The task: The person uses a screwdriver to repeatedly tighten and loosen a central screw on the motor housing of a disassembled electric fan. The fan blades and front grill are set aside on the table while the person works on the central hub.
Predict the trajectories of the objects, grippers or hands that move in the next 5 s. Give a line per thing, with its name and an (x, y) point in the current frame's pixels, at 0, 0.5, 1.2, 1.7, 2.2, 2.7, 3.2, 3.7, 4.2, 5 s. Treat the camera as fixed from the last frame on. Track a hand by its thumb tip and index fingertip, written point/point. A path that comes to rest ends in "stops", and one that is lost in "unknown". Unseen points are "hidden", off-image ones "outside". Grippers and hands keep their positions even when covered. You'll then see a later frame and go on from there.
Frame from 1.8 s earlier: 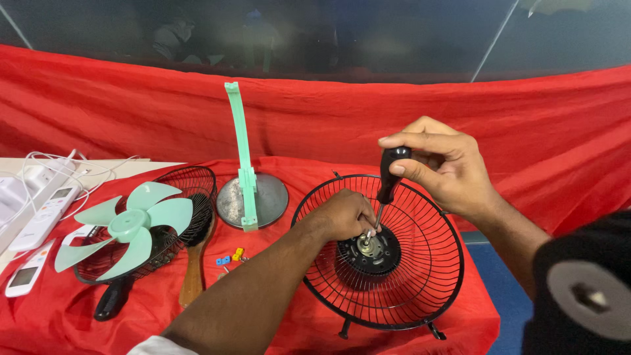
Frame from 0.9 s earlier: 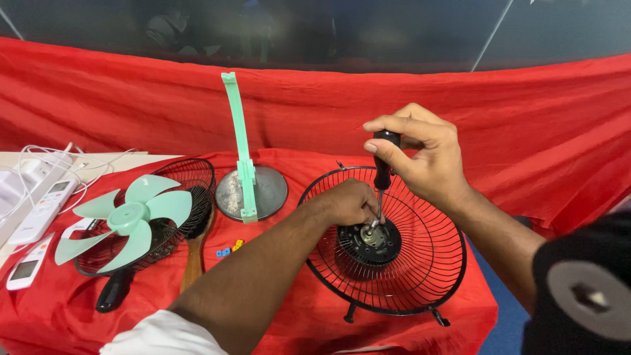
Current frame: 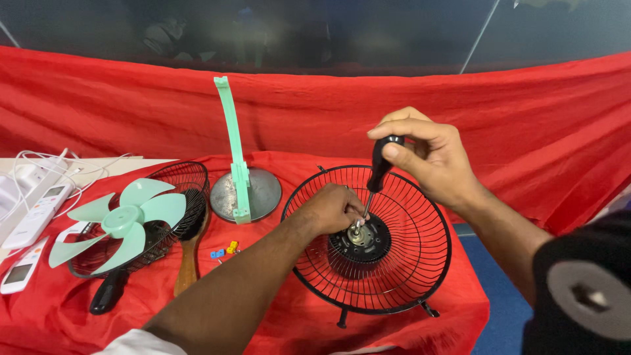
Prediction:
right hand: (384, 152)/(373, 137) (371, 150)/(362, 131) (385, 144)/(381, 138) (383, 149)/(372, 142) (412, 142)/(389, 146) (376, 162)/(376, 150) (381, 174)/(367, 164) (381, 154)/(379, 138) (405, 156)/(389, 141) (404, 137)/(389, 116)

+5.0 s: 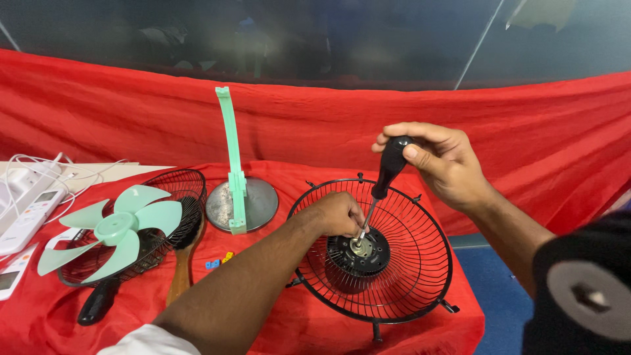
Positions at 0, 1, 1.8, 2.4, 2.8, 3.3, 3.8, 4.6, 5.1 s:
black-handled screwdriver: (382, 185) (375, 189) (375, 184) (372, 190) (376, 184) (371, 192) (387, 183) (393, 234) (393, 213)
left hand: (355, 234)/(362, 229) (357, 235)/(362, 231) (357, 231)/(358, 228) (358, 234)/(351, 230) (358, 234)/(363, 231) (357, 233)/(360, 230) (359, 232)/(357, 231) (358, 234)/(361, 229) (313, 238)/(287, 201)
right hand: (404, 151)/(390, 130) (392, 160)/(376, 149) (378, 157)/(374, 131) (386, 161)/(366, 146) (372, 144)/(374, 135) (383, 165)/(370, 156) (400, 160)/(402, 119) (389, 247)/(384, 222) (386, 224)/(372, 198)

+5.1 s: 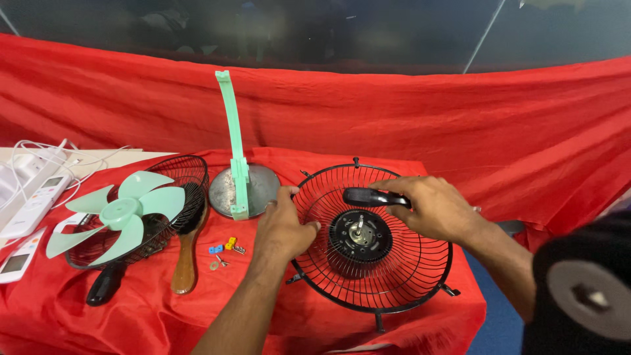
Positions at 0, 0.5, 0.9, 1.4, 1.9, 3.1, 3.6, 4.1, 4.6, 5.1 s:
black-handled screwdriver: (396, 200) (381, 186) (388, 184) (395, 181) (403, 172) (413, 172) (412, 147) (407, 162) (409, 169) (406, 170)
left hand: (316, 224)/(290, 188) (296, 209)/(306, 177) (301, 203)/(315, 174) (308, 204)/(322, 176) (309, 200)/(323, 176) (323, 201)/(319, 172) (368, 221)/(378, 213) (373, 224)/(378, 218) stops
right hand: (388, 211)/(375, 185) (381, 192)/(364, 191) (387, 184)/(371, 189) (394, 188)/(371, 185) (407, 178)/(379, 176) (415, 183)/(390, 171) (409, 151)/(405, 141) (401, 169)/(401, 154) (398, 180)/(442, 114) (411, 142)/(437, 118)

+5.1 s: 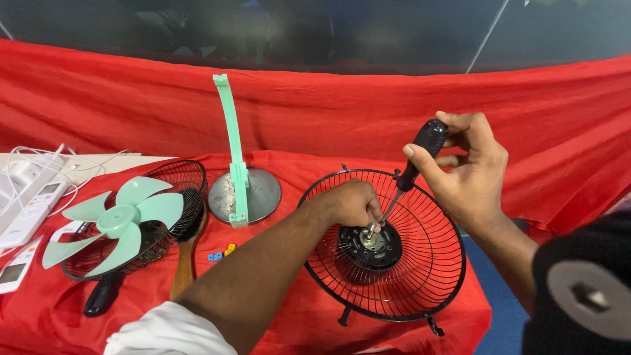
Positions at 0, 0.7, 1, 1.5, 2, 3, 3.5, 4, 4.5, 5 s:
right hand: (413, 148)/(440, 122) (427, 154)/(444, 122) (435, 152)/(435, 115) (424, 148)/(435, 112) (433, 162)/(427, 135) (443, 117)/(430, 140) (470, 110)/(439, 123) (450, 115)/(435, 134) (460, 96)/(428, 115) (460, 103)/(430, 125)

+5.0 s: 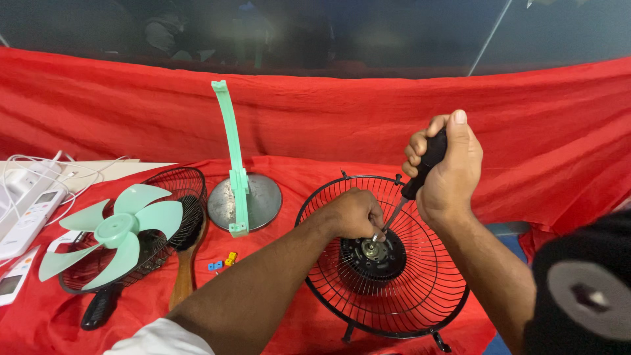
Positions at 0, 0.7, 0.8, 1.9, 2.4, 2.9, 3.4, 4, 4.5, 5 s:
black-handled screwdriver: (413, 185) (419, 185) (418, 184) (412, 185) (410, 184) (412, 192) (401, 190) (415, 187) (407, 186) (416, 183)
right hand: (466, 112)/(435, 134) (457, 115)/(438, 136) (462, 113)/(438, 131) (453, 102)/(443, 137) (465, 112)/(426, 125) (445, 124)/(434, 146) (421, 126)/(403, 139) (460, 116)/(439, 133) (439, 116)/(426, 144) (470, 104)/(441, 130)

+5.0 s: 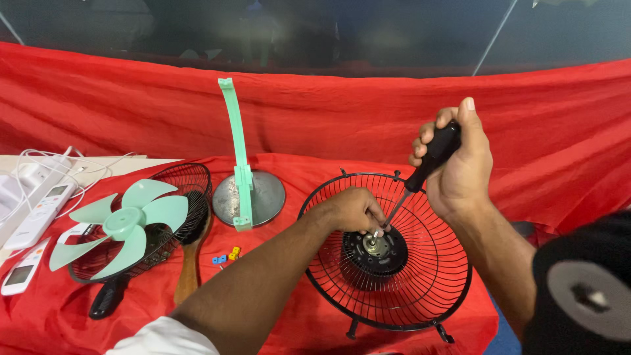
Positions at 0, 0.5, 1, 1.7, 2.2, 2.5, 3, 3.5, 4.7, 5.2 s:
left hand: (378, 234)/(385, 228) (382, 233)/(383, 231) (383, 226)/(392, 224) (379, 232)/(389, 225) (382, 231)/(391, 221) (378, 232)/(383, 221) (379, 228)/(387, 213) (376, 231)/(392, 219) (374, 229)/(386, 222) (378, 234)/(384, 229)
right hand: (471, 101)/(442, 126) (454, 113)/(441, 139) (456, 111)/(435, 122) (443, 154)/(438, 138) (443, 138)/(427, 130) (430, 142)/(431, 120) (435, 141)/(428, 130) (469, 119)/(446, 125) (457, 109)/(450, 114) (459, 110)/(433, 124)

